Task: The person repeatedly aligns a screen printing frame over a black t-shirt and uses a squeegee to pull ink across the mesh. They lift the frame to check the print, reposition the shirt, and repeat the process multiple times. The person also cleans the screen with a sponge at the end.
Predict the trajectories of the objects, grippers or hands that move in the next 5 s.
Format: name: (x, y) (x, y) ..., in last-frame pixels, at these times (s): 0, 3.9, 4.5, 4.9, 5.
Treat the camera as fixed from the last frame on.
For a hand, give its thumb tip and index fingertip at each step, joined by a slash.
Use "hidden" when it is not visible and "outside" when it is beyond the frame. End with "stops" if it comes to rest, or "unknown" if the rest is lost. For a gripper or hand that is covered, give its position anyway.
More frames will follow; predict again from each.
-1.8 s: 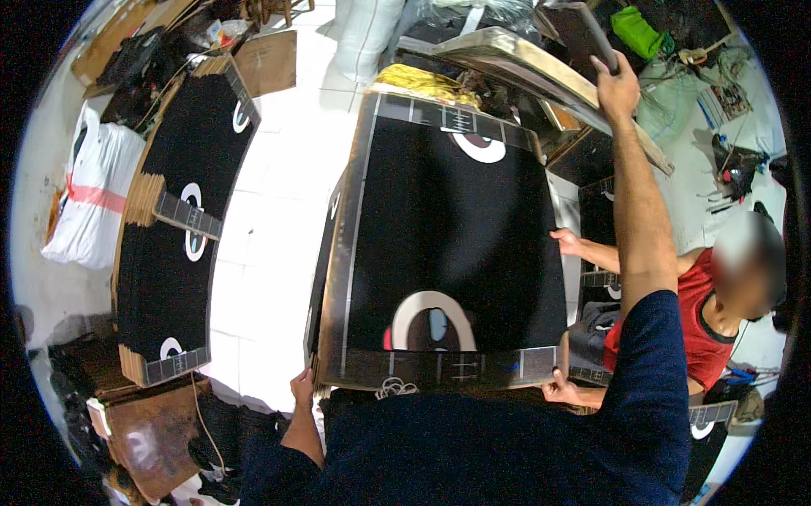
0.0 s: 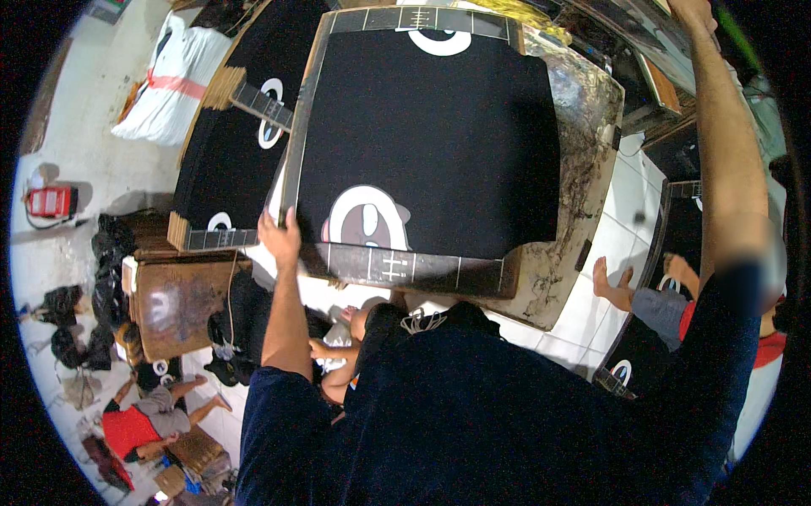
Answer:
hinged screen printing frame: hidden (668, 61) (606, 74) (569, 112) (569, 107)
squeegee: hidden hidden (620, 18) (565, 105) (566, 87)
board with black printed fabric: (418, 152) (493, 168) (512, 157) stops
left hand: (296, 208)/(274, 210) (360, 221)/(332, 202) (455, 37)/(475, 53) (453, 126)/(435, 137) (478, 148)/(444, 112)

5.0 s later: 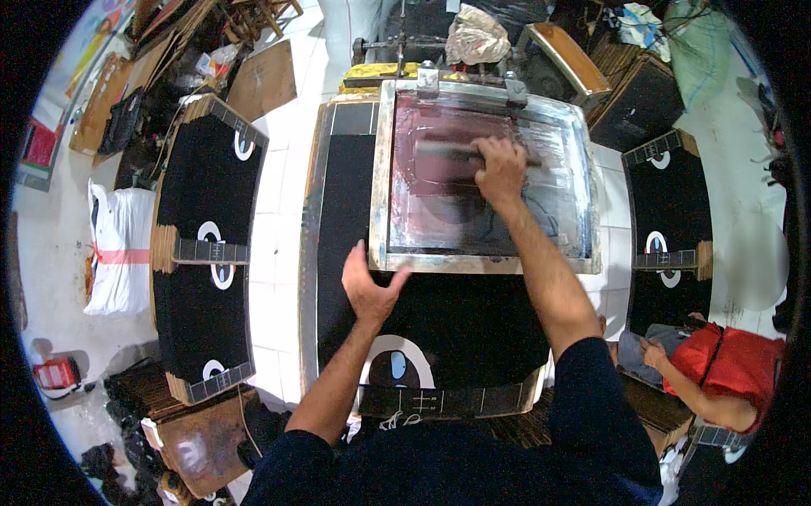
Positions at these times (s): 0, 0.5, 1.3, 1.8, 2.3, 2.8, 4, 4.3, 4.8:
hinged screen printing frame: (485, 177) (482, 179) (482, 179) (490, 182) (480, 177) (488, 180) (531, 52) (531, 38) (527, 38)
squeegee: (475, 154) (469, 147) (470, 182) (473, 171) (470, 142) (469, 171) outside outside outside
left hand: (403, 268)/(357, 244) (409, 283)/(368, 243) (407, 281)/(368, 243) (405, 272)/(363, 235) (406, 274)/(366, 239) (403, 273)/(364, 239) (332, 377)/(332, 378) (326, 387)/(328, 387) (305, 388)/(304, 385)
right hand: (480, 164)/(475, 144) (473, 156)/(471, 136) (475, 191)/(472, 172) (475, 173)/(476, 161) (468, 152)/(468, 130) (469, 182)/(467, 167) (570, 13)/outside outside outside

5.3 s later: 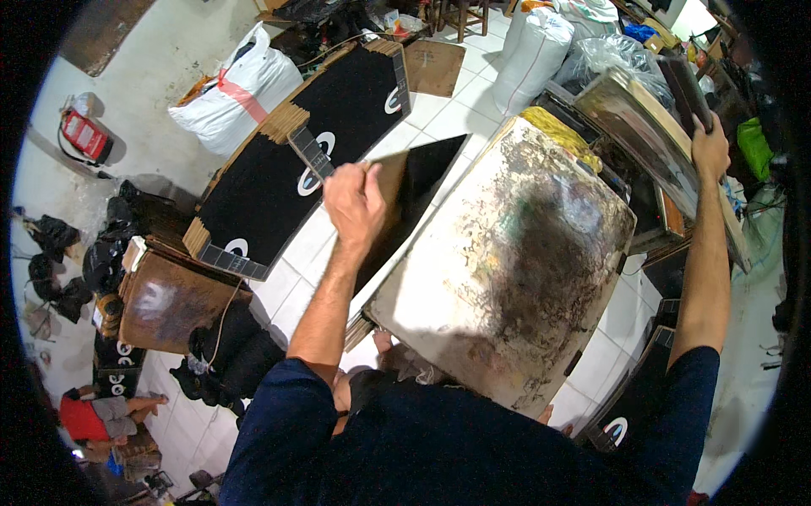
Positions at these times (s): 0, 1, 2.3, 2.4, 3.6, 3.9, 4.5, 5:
hinged screen printing frame: (653, 152) (658, 152) (666, 169) (666, 171) (598, 231) (586, 232) stops
squeegee: (686, 95) (679, 89) hidden hidden (591, 238) (590, 214) (582, 218) (594, 187)
board with black printed fabric: (405, 209) (488, 244) (509, 282) (509, 283) (527, 269) stops
left hand: (374, 168)/(368, 167) (349, 267)/(329, 265) (383, 308)/(362, 293) (384, 307)/(363, 292) (490, 201)/(504, 224) (504, 261)/(488, 220) (499, 271)/(492, 222) (499, 271)/(491, 222)
right hand: (697, 116)/(708, 111) (689, 111)/(700, 103) (702, 113)/(712, 111) (702, 112)/(713, 109) (596, 249)/(601, 234) (590, 225)/(594, 208) (581, 225)/(588, 211) (592, 194)/(598, 182)

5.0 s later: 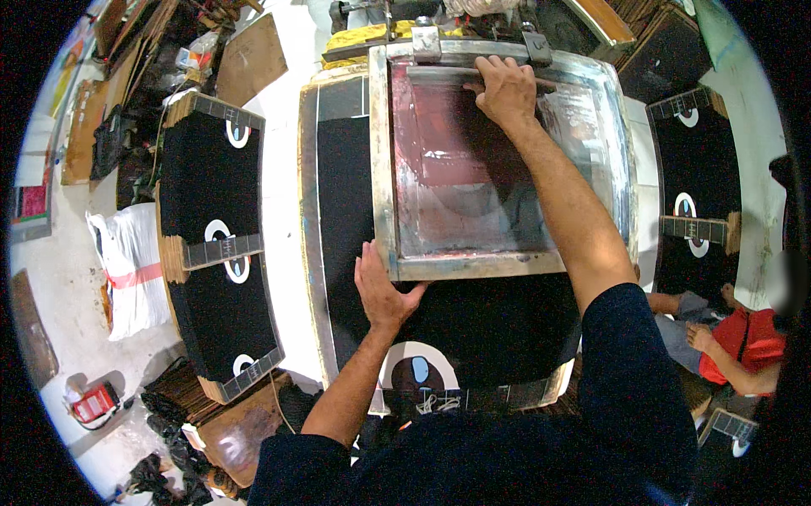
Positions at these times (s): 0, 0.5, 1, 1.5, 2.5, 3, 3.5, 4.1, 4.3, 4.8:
hinged screen printing frame: (501, 162) (501, 162) (513, 165) (502, 161) (538, 107) outside outside outside outside (559, 1)
squeegee: (479, 78) (492, 170) (489, 125) (476, 75) (562, 57) hidden hidden hidden hidden hidden
board with black printed fabric: hidden hidden hidden hidden hidden hidden (354, 283) (266, 306) (244, 369) (399, 328)
left hand: (426, 279)/(374, 244) (428, 275)/(373, 240) (418, 276)/(371, 240) (419, 277)/(370, 242) (346, 221)/(287, 166) (354, 356)/(354, 358) (347, 375)/(345, 371) (229, 298)/(230, 304) (202, 368)/(202, 368) (521, 407)/(524, 402)
right hand: (484, 89)/(480, 68) (498, 177)/(496, 162) (491, 137)/(492, 116) (476, 88)/(478, 60) (617, 123)/(623, 88) unknown

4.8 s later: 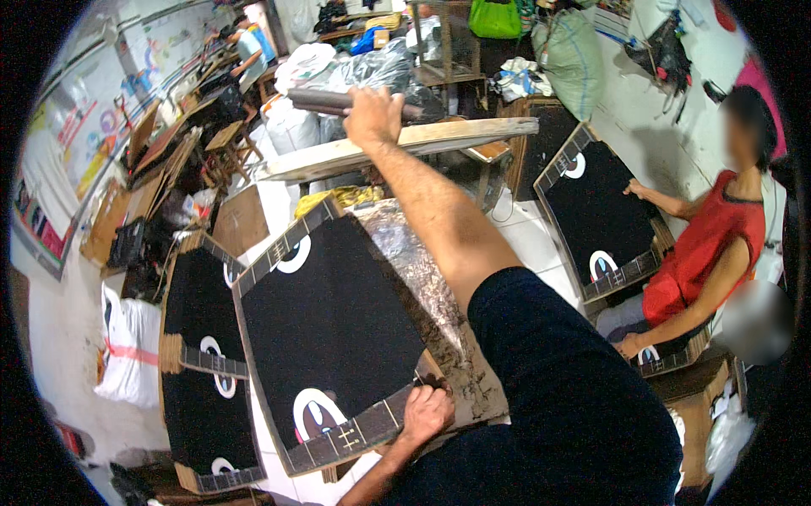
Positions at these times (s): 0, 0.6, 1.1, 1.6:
hinged screen printing frame: (399, 149) (383, 149) (376, 154) (380, 146)
squeegee: (352, 104) (366, 94) stops
board with black printed fabric: (332, 331) (345, 337) (416, 323) (393, 345)
left hand: (451, 407)/(449, 398) (259, 431)/(271, 441) (301, 412)/(305, 423) (307, 434)/(296, 433)
right hand: (348, 113)/(353, 98) (361, 101)/(368, 85) (372, 102)/(377, 86) (369, 95)/(378, 78)

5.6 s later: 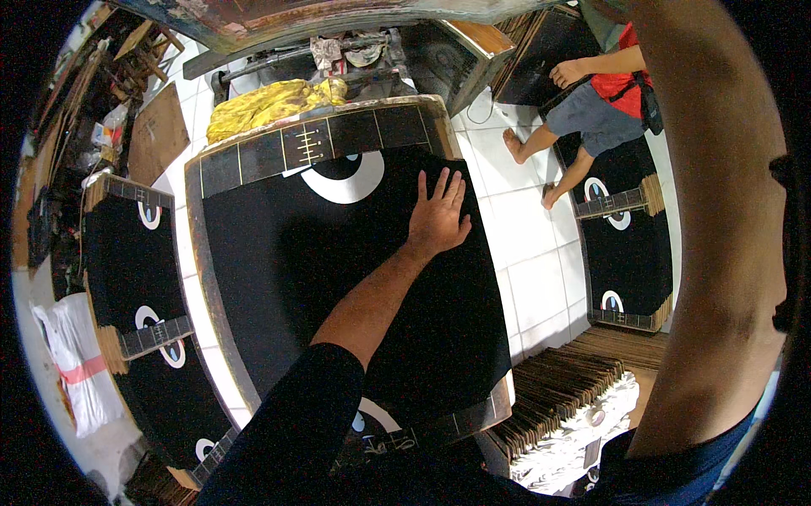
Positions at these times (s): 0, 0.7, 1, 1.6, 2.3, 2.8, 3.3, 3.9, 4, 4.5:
squeegee: hidden hidden hidden (386, 265) (381, 189) (333, 138) (357, 189) (371, 159) (375, 178) (347, 119)
left hand: (467, 216)/(460, 181) (488, 356)/(498, 328) (452, 313)/(446, 280) (271, 329)/(287, 318) (336, 335)/(279, 312) (332, 337)/(277, 314) (326, 336)/(275, 315) (319, 340)/(270, 318) (321, 340)/(271, 318) (331, 338)/(278, 317)

